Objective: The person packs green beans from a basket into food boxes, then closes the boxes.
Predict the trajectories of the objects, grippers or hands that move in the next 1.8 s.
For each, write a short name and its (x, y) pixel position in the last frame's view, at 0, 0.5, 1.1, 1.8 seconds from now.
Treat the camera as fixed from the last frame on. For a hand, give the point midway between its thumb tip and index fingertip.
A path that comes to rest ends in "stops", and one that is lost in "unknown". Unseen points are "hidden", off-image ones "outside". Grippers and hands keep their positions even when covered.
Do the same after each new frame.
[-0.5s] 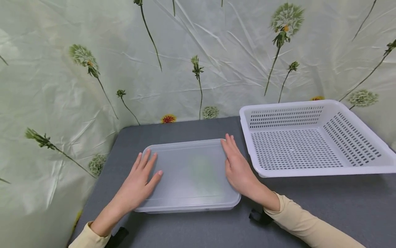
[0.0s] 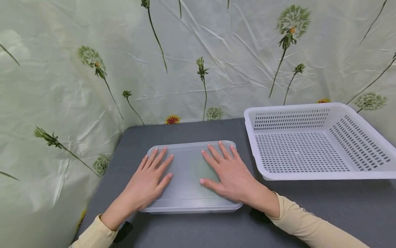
left hand: (170, 166) (174, 153) (174, 161) (175, 175)

